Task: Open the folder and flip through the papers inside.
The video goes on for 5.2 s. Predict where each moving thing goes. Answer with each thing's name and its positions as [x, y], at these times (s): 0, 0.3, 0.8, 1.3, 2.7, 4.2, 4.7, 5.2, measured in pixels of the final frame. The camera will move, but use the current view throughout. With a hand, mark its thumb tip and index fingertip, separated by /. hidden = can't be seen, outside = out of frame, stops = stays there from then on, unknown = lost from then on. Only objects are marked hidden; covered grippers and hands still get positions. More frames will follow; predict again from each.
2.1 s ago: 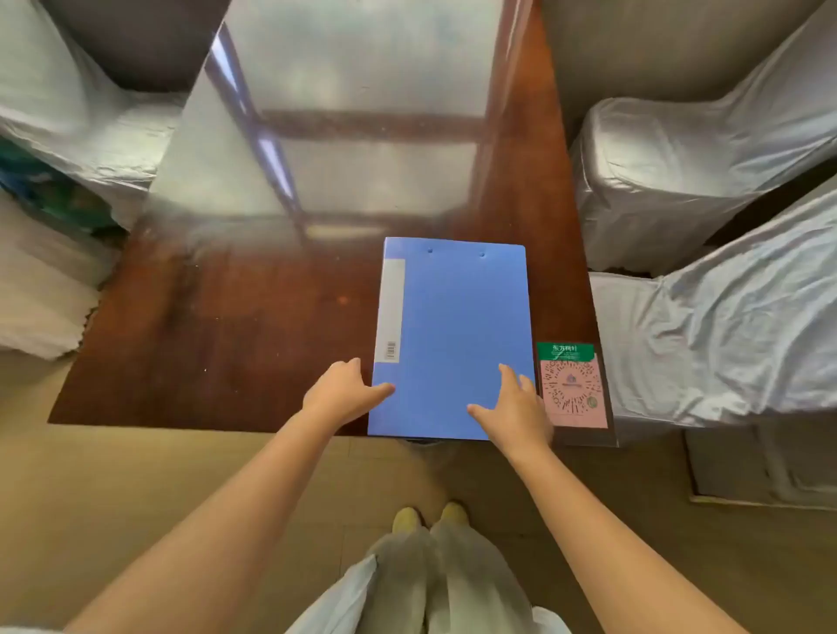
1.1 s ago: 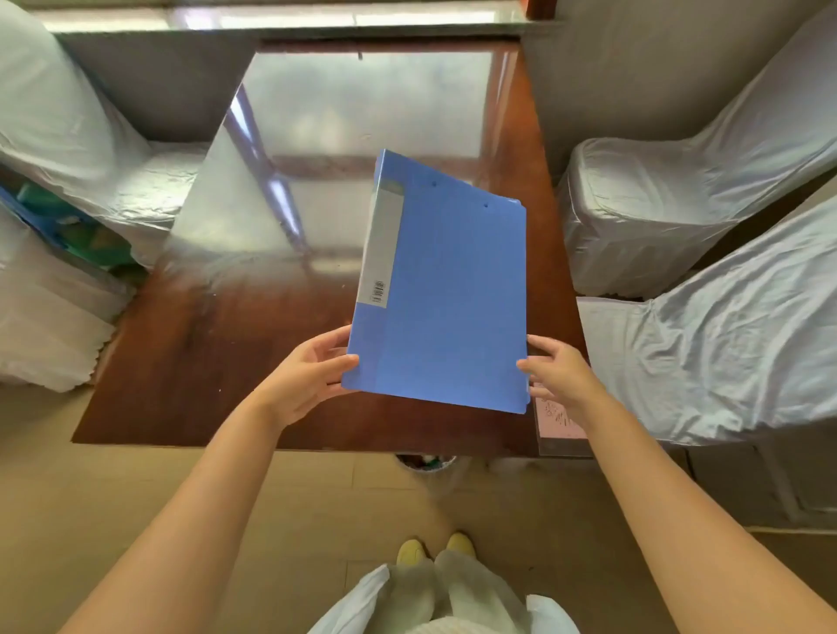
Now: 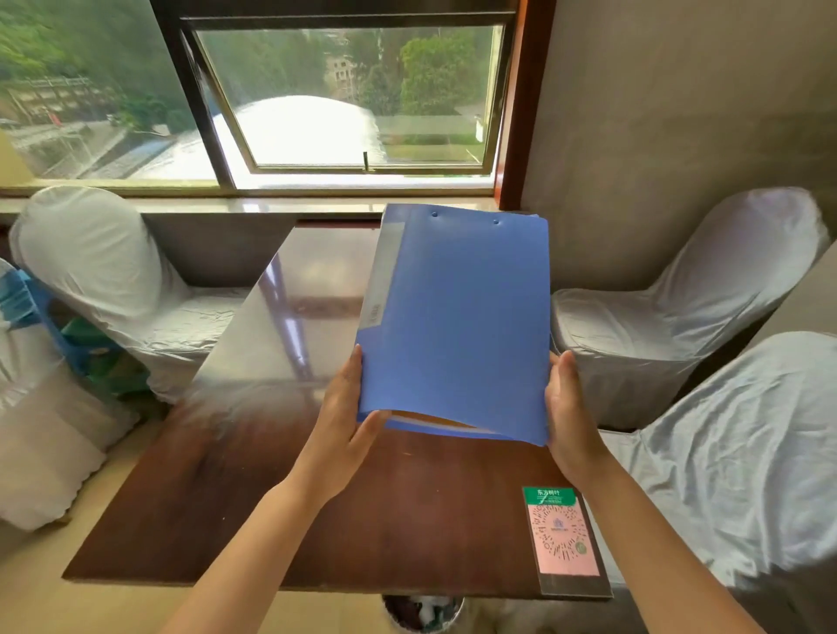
blue folder: [456, 322] [446, 329] [376, 304] [361, 301] [355, 338] [351, 330] [361, 339] [342, 327]
orange-bordered menu sheet: hidden [482, 316] [482, 316] [496, 317] [321, 326] hidden hidden hidden
orange-bordered menu sheet: hidden hidden hidden hidden [514, 351] [463, 315] [311, 324] [277, 327]
left hand: [391, 400]/[357, 341] [356, 372]/[360, 354] [362, 409]/[365, 382] [363, 427]/[352, 386] [377, 469]/[375, 424] [356, 462]/[344, 413] [356, 462]/[371, 427] [340, 455]/[333, 419]
right hand: [554, 355]/[512, 342] [531, 390]/[545, 351] [563, 391]/[581, 340] [570, 409]/[603, 334] [421, 417]/[411, 364] [448, 374]/[439, 353] [314, 456]/[313, 399] [579, 408]/[579, 338]

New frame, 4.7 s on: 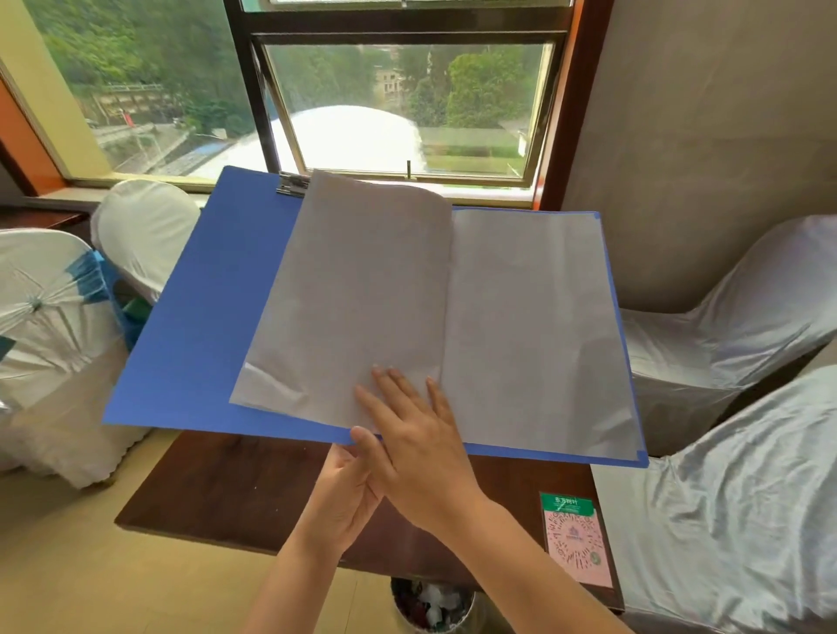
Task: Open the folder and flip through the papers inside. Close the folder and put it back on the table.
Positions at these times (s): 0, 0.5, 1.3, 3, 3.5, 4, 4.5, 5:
blue folder: [399, 324] [380, 315] [371, 320] [379, 331] [417, 342] [457, 353] [469, 361] [471, 407]
orange-bordered menu sheet: [356, 307] [327, 307] [327, 307] hidden hidden hidden hidden hidden
drink photo menu sheet with blank back: [536, 333] [536, 333] [504, 321] [327, 319] [327, 319] hidden hidden hidden
left hand: [388, 431]/[402, 405] [370, 430]/[367, 396] [365, 436]/[354, 391] [366, 446]/[349, 395] unknown
right hand: [350, 422]/[353, 374] [600, 408]/[605, 341] [591, 365]/[584, 351] [585, 395]/[590, 351] unknown

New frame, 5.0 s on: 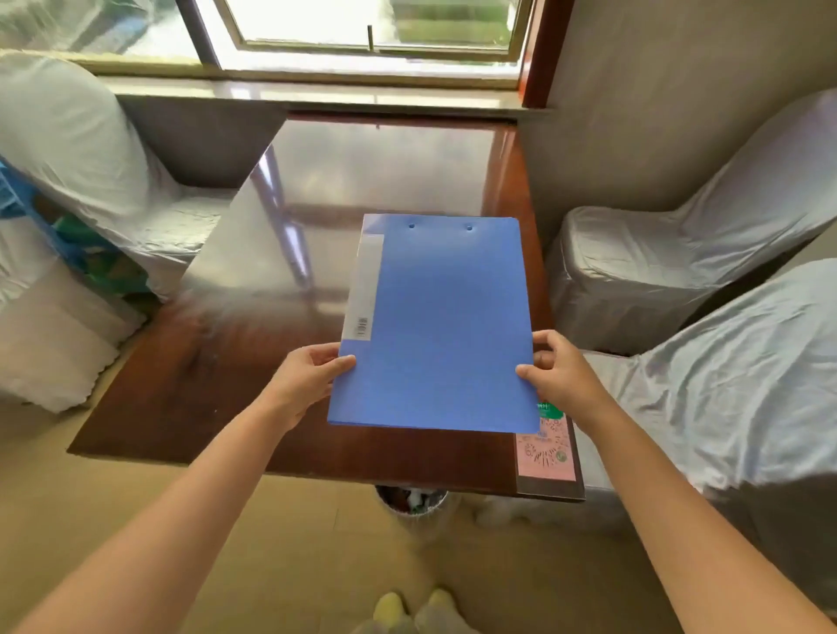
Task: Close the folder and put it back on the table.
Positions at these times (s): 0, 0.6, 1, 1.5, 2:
blue folder: [438, 322] [437, 377] [437, 374] [437, 386] [438, 390]
left hand: [353, 357]/[363, 347] [375, 407]/[377, 397] [406, 481]/[412, 411] [396, 492]/[405, 451] [399, 491]/[410, 453]
right hand: [515, 363]/[517, 345] [495, 417]/[501, 406] [456, 473]/[463, 411] [466, 493]/[464, 445] [467, 493]/[465, 449]

